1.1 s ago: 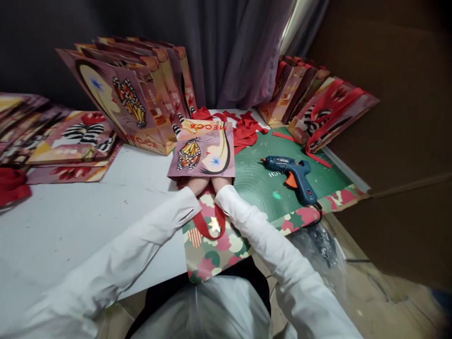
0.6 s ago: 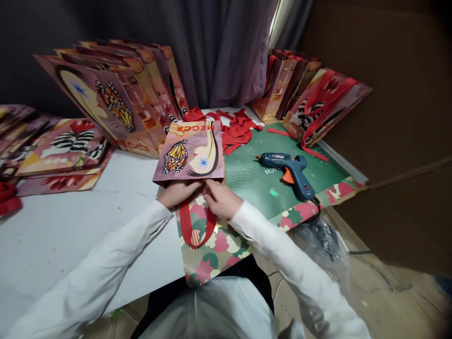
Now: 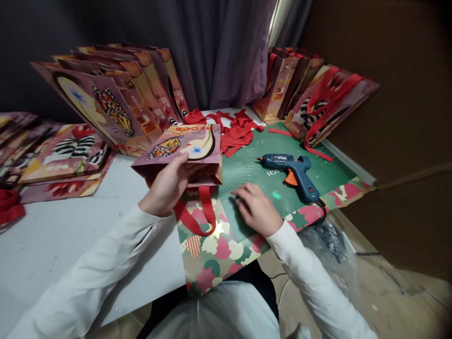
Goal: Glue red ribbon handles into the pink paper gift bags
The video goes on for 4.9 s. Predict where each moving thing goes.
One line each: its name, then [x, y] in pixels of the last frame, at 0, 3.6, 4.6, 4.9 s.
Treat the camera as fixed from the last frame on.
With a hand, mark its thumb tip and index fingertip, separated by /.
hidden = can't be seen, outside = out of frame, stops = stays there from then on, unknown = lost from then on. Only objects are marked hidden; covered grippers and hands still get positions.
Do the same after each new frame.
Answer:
pink paper gift bag: [184, 155] [199, 158] stops
right hand: [234, 204]/[226, 198] [202, 174]/[203, 160] unknown

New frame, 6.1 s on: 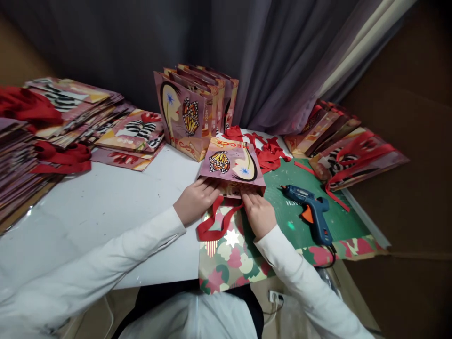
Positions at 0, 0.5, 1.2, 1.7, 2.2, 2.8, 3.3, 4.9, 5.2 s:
pink paper gift bag: [232, 166] [260, 169] [246, 190] [234, 193] [244, 190] [226, 186] [224, 188] [235, 168] [237, 171]
red ribbon handle: hidden hidden hidden hidden hidden hidden [270, 149] [344, 327] [240, 225]
left hand: [214, 196]/[219, 194] [230, 176]/[245, 172] [237, 216]/[234, 180] [229, 218]/[221, 180] [233, 172]/[232, 170] [221, 176]/[219, 160] [215, 251]/[231, 234] [237, 206]/[236, 200] [232, 211]/[232, 206]
right hand: [248, 203]/[239, 192] [274, 203]/[261, 189] [227, 240]/[219, 223] [215, 239]/[213, 223] [242, 218]/[237, 209] [261, 168]/[256, 162] [269, 131]/[268, 131] [306, 250]/[294, 245] [238, 214]/[235, 221]

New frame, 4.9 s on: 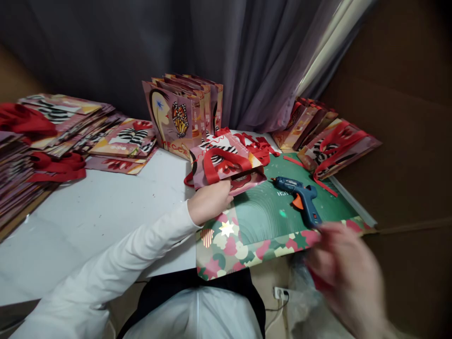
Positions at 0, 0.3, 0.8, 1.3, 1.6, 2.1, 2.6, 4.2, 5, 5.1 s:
red ribbon handle: [321, 281] [232, 214] [231, 216] [230, 217] [230, 215] [229, 221] [237, 220] [232, 219] stops
left hand: [228, 197]/[228, 192] [224, 202]/[224, 198] [224, 207]/[225, 203] [223, 204]/[224, 203] [223, 208]/[226, 205] [230, 201]/[232, 201] [227, 185]/[229, 184] [229, 186]/[227, 181] [231, 182]/[229, 173] [231, 182]/[229, 173]
right hand: [287, 223]/[280, 222] [230, 203]/[227, 210] [231, 204]/[229, 214] [231, 203]/[229, 212] [233, 201]/[231, 209] [235, 199]/[236, 207] [235, 222]/[232, 232] [238, 194]/[242, 196] [240, 183]/[241, 188] [240, 183]/[241, 189]

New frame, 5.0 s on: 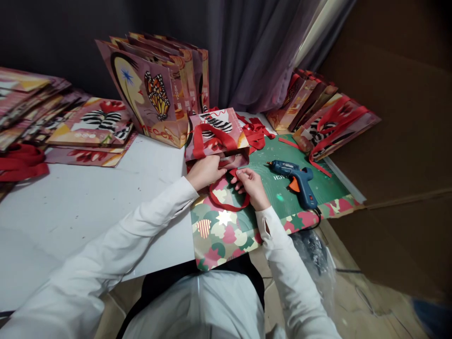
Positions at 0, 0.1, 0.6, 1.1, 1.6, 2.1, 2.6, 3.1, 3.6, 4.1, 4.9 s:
left hand: [224, 170]/[222, 159] [224, 170]/[222, 160] [225, 169]/[222, 160] [225, 169]/[223, 160] [226, 170]/[223, 160] [225, 170]/[222, 162] [226, 170]/[223, 165] [222, 171]/[223, 168] [209, 179]/[212, 176] [208, 187]/[215, 181] [200, 186]/[213, 181]
right hand: [234, 170]/[236, 175] [234, 170]/[236, 176] [234, 171]/[236, 175] [234, 171]/[236, 175] [237, 167]/[240, 174] [232, 168]/[233, 174] [234, 168]/[235, 174] [233, 166]/[237, 172] [237, 168]/[239, 171] [236, 171]/[235, 174] [235, 160]/[231, 151]

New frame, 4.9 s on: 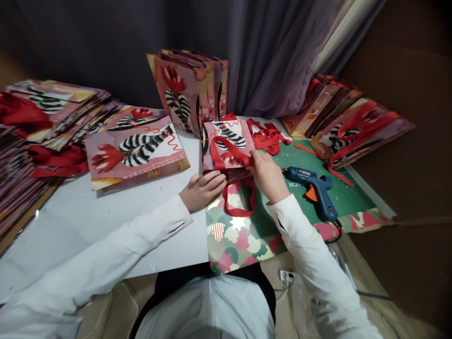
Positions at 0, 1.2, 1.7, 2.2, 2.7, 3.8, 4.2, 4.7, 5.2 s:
blue hot glue gun: [314, 186] [314, 186] [314, 186] [314, 186] [314, 186] [314, 186] [320, 183] [291, 200] [253, 183]
left hand: [216, 188]/[228, 184] [214, 191]/[227, 184] [215, 192]/[229, 184] [212, 194]/[229, 185] [211, 196]/[225, 188] [209, 200]/[225, 191] stops
right hand: [251, 165]/[247, 156] [248, 212]/[237, 204] [247, 190]/[246, 184] [251, 185]/[242, 176] [248, 188]/[245, 187] [311, 192]/[323, 193] [315, 197]/[319, 196] [286, 215]/[286, 211] [261, 195]/[256, 189]

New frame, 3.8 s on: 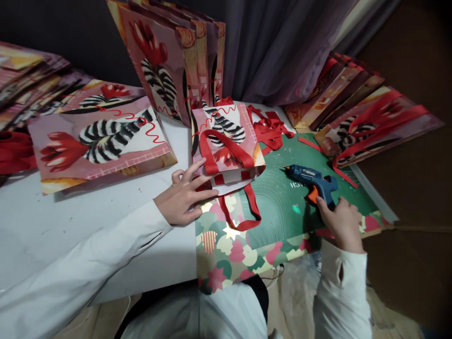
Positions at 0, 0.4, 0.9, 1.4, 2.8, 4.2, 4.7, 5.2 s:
pink paper gift bag: [226, 144] [227, 144] [226, 143] [227, 142] [227, 145] [215, 147] stops
blue hot glue gun: [316, 183] [326, 186] [295, 207] [251, 185] [264, 183] [276, 178] [262, 182] [296, 194]
right hand: [315, 196]/[327, 196] [320, 202]/[324, 201] [289, 226]/[289, 220] [260, 201]/[255, 193] [272, 199]/[270, 198] [289, 190]/[292, 192] [279, 189]/[278, 190] [292, 212]/[295, 208]

